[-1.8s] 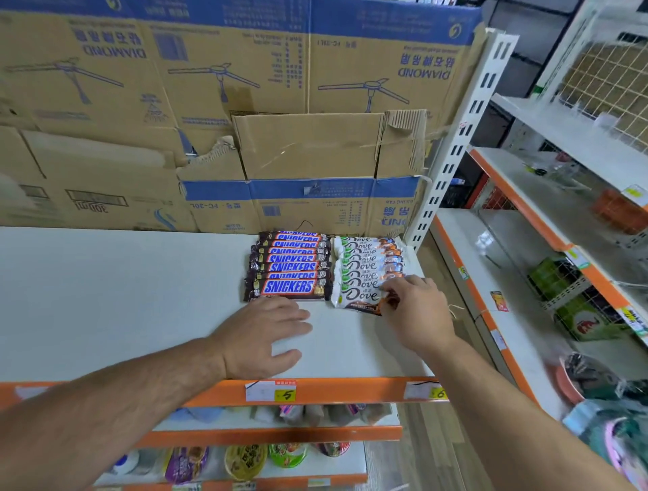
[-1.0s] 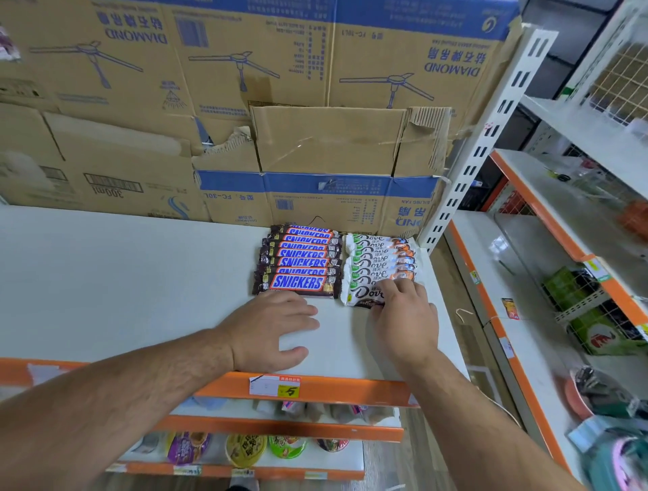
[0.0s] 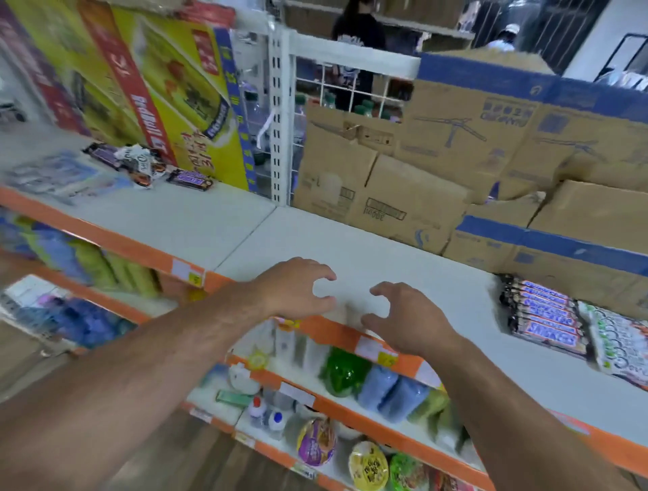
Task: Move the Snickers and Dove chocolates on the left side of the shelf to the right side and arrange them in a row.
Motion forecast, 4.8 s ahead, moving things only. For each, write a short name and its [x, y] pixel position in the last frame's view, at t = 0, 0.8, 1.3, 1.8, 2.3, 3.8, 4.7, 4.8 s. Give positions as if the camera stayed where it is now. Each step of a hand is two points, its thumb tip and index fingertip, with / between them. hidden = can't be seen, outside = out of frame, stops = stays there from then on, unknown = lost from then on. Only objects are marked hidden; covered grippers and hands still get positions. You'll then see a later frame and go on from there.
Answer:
large Snickers bar: [103, 155] [103, 155] [103, 155] [101, 160] [94, 149] [339, 297] [543, 336] [546, 335]
white Dove chocolate bar: hidden [137, 167] [137, 167] [137, 167] [123, 163] [314, 323] [547, 359] [563, 364]
left hand: [334, 300]/[336, 276] [141, 210]/[144, 199] [97, 168]/[107, 164] [81, 155]/[98, 151] [81, 145]/[79, 138] [332, 293]/[339, 291] [542, 333]/[546, 330] [547, 330]/[549, 329]
right hand: [360, 313]/[369, 287] [158, 215]/[169, 201] [123, 181]/[135, 177] [129, 175]/[155, 165] [131, 171]/[133, 171] [332, 357]/[334, 362] [565, 397]/[575, 397] [584, 400]/[589, 398]

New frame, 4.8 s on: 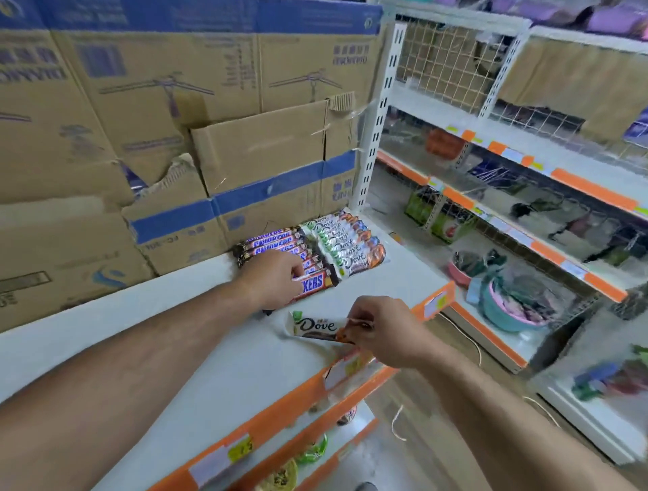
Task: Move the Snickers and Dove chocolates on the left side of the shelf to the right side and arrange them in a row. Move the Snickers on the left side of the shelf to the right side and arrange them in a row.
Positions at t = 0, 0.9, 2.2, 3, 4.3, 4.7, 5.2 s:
white Dove chocolate bar: [320, 327] [352, 307] [353, 259] [360, 257] stops
left hand: [298, 283]/[300, 280] [302, 293]/[301, 269] [335, 327]/[330, 309] [262, 370]/[248, 340] unknown
right hand: [352, 330]/[353, 329] [377, 301]/[381, 298] [366, 263]/[359, 254] [294, 376]/[287, 336] unknown

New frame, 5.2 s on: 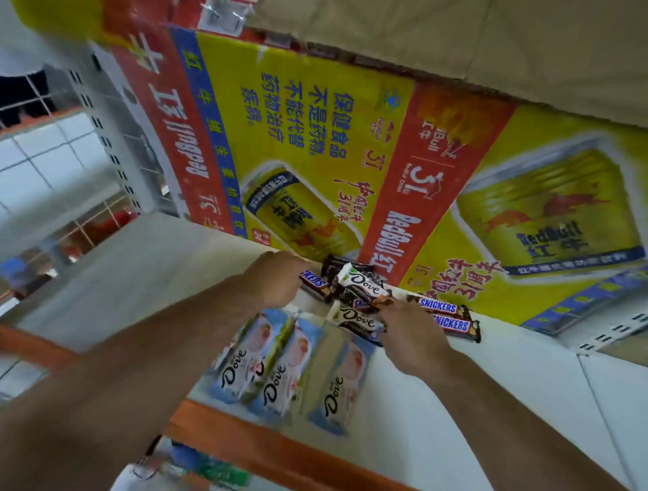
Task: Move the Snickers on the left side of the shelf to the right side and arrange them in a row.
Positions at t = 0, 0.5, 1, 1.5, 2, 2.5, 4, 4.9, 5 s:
large Snickers bar: [311, 279] [332, 279] [442, 366] outside outside outside outside outside outside
white Dove chocolate bar: [357, 320] [377, 324] [480, 433] outside outside outside outside outside outside
left hand: [298, 280]/[314, 265] [324, 285]/[328, 274] [442, 377]/[445, 361] outside outside outside outside outside outside
right hand: [378, 327]/[378, 321] [398, 338]/[398, 331] [508, 452]/[506, 444] outside outside outside outside outside outside

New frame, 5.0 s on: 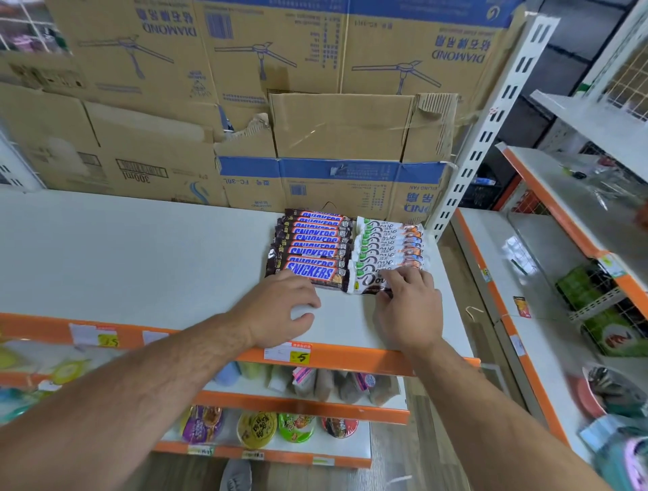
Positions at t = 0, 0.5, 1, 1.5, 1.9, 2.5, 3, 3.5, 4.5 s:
left hand: [312, 311]/[319, 304] [313, 311]/[319, 301] [243, 306]/[252, 288] outside outside outside outside outside outside
right hand: [384, 296]/[381, 278] [383, 299]/[386, 277] [272, 317]/[283, 302] outside/[1, 275] outside outside outside outside outside

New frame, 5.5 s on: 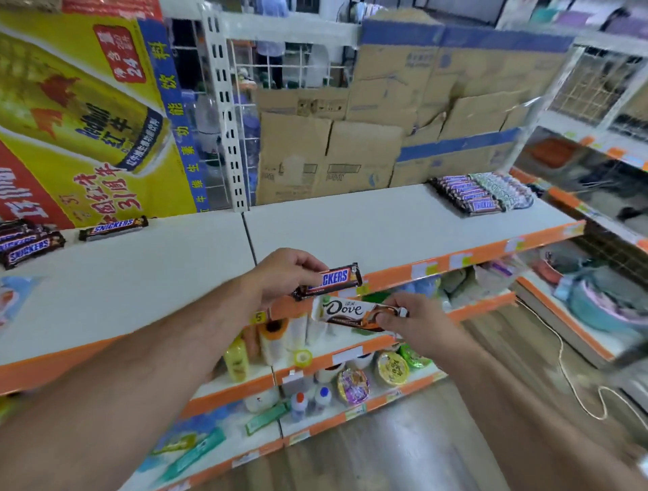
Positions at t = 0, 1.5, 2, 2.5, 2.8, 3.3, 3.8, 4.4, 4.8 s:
white Dove chocolate bar: [352, 312] [539, 212] [526, 210] stops
small Snickers bar: [329, 280] [522, 185] [513, 184] [495, 196] [482, 194] [424, 197] [408, 195] [406, 196] [403, 194]
left hand: [321, 282]/[327, 275] [515, 186]/[520, 181] [510, 186]/[513, 179] [494, 198]/[495, 192] [481, 196]/[483, 190] [423, 196]/[427, 192] [406, 197]/[404, 191] [402, 197]/[399, 189] [402, 198]/[394, 181]
right hand: [376, 313]/[380, 321] [554, 213]/[557, 211] [541, 206]/[537, 197] [534, 211]/[526, 206] [531, 215]/[527, 207] [476, 221]/[479, 224] [446, 229]/[452, 223] [443, 232]/[434, 221] [442, 232]/[433, 222]

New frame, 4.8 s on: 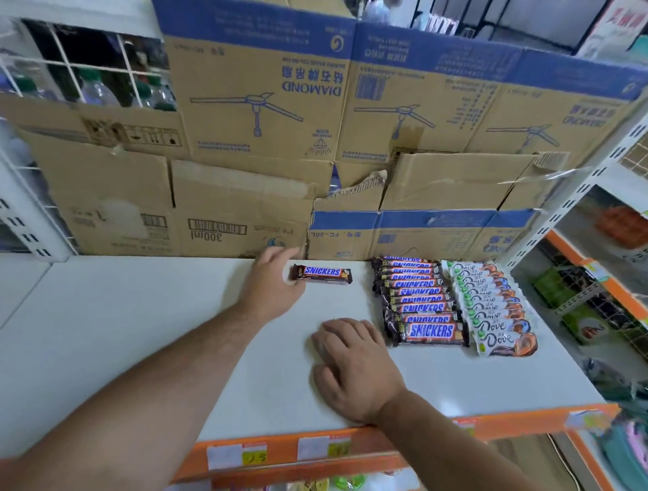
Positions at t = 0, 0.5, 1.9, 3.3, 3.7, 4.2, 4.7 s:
small Snickers bar: hidden hidden hidden outside outside outside [173, 331]
small Snickers bar: hidden outside outside outside outside [14, 436] [221, 416]
left hand: [300, 283]/[297, 253] [208, 383]/[207, 358] outside outside outside outside [170, 334]/[177, 326]
right hand: [322, 369]/[319, 343] [318, 378]/[320, 367] outside outside outside outside [208, 451]/[198, 449]

